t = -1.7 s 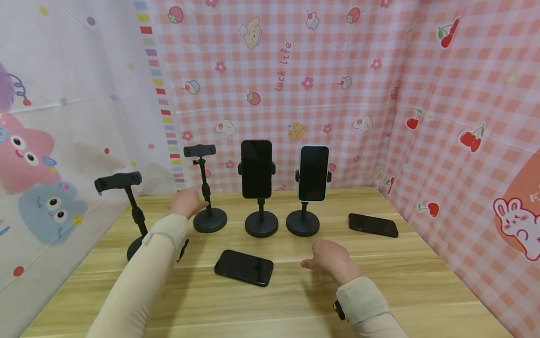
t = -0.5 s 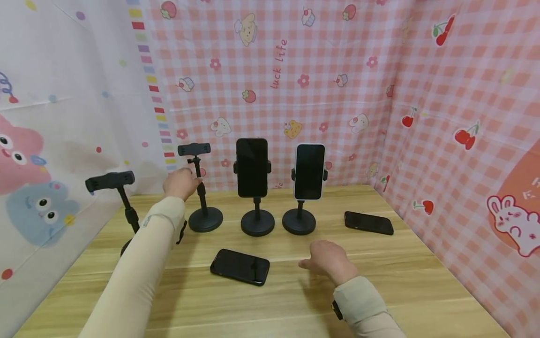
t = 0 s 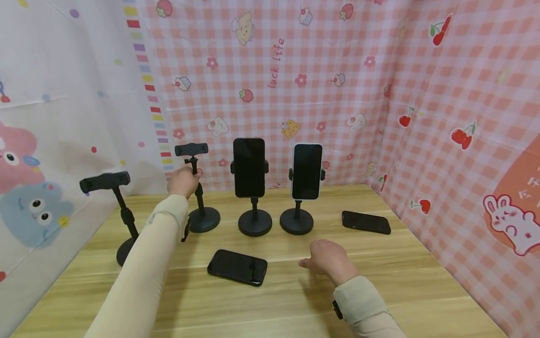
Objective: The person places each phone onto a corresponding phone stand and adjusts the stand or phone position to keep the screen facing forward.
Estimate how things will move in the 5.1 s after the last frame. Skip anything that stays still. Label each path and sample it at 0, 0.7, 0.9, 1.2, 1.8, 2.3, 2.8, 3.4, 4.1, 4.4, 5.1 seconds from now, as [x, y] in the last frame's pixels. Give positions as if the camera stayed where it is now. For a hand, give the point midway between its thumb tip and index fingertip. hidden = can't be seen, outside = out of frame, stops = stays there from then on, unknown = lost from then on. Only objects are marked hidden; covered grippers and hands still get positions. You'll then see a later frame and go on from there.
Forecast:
black phone stand with round base: [199, 191] [200, 195] [202, 198] [202, 201] [208, 204] stops
left hand: [201, 175] [202, 181] [203, 184] [203, 185] [209, 189] [209, 190] [207, 194] [199, 186] [193, 163] [199, 160] [207, 161]

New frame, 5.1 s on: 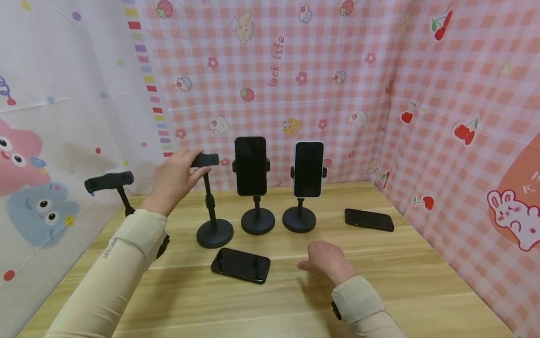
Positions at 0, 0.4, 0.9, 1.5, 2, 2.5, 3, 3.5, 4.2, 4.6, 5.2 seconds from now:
black smartphone: [240, 266] [240, 266] [240, 266] [240, 266] [240, 266] [237, 265] [239, 265] [233, 255] [232, 242] [233, 236] [232, 227]
left hand: [208, 161] [208, 161] [208, 161] [210, 161] [208, 162] [210, 161] [203, 153] [204, 155] [201, 156] [197, 158] [195, 159]
right hand: [303, 259] [301, 260] [301, 259] [283, 249] [255, 262] [250, 270] [250, 271] [243, 264] [240, 254] [239, 246] [238, 238]

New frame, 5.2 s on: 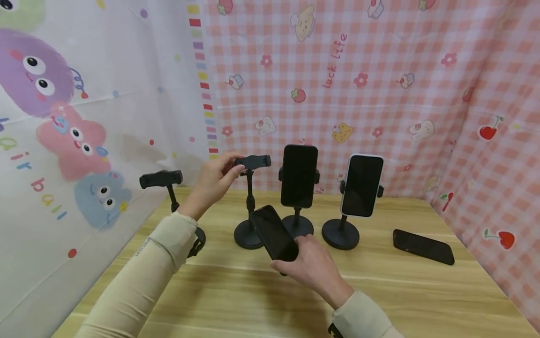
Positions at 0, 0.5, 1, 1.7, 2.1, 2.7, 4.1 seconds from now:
black phone stand with round base: [251, 203] [243, 205] [241, 207] [242, 217] [243, 213] stops
black smartphone: [276, 238] [273, 232] [267, 213] [254, 179] [248, 168] [243, 164] [245, 162]
left hand: [245, 163] [240, 165] [237, 166] stops
right hand: [281, 250] [278, 245] [265, 229] [251, 198] [245, 189] [243, 183] [245, 177]

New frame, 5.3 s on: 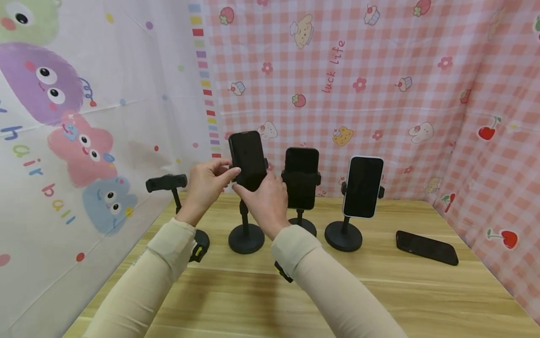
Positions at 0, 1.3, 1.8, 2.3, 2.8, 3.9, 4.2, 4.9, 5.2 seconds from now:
right hand: [249, 179] [255, 172] [257, 165] stops

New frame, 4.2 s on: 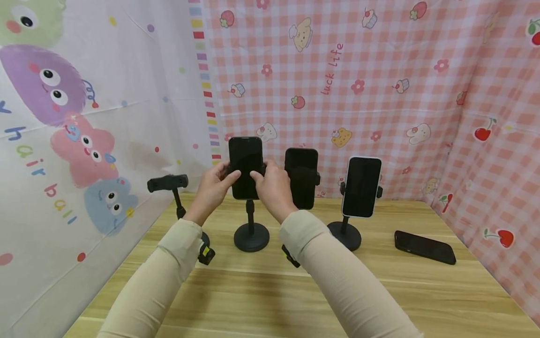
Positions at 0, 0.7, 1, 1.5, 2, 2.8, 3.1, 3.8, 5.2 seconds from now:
left hand: [239, 165] [240, 166] [240, 167] [242, 175] [242, 194] [242, 217] [229, 227] [191, 238] [190, 216]
right hand: [257, 166] [257, 166] [256, 166] [257, 167] [258, 172] [257, 205] [263, 216] [298, 233] [340, 262]

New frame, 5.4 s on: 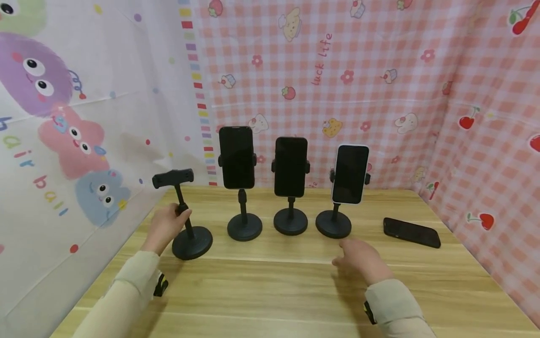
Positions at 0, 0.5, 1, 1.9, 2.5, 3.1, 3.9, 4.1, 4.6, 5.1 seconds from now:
black phone stand with round base: [183, 210] [203, 217] [223, 222] [272, 224] stops
left hand: [190, 211] [208, 218] [229, 222] [275, 223] [275, 225] [273, 220] [272, 223] [269, 228] [265, 230] [264, 228]
right hand: [332, 250] [331, 250] [332, 251] [331, 254] [333, 250] [352, 246] [388, 233] [395, 229] [403, 229] [406, 237]

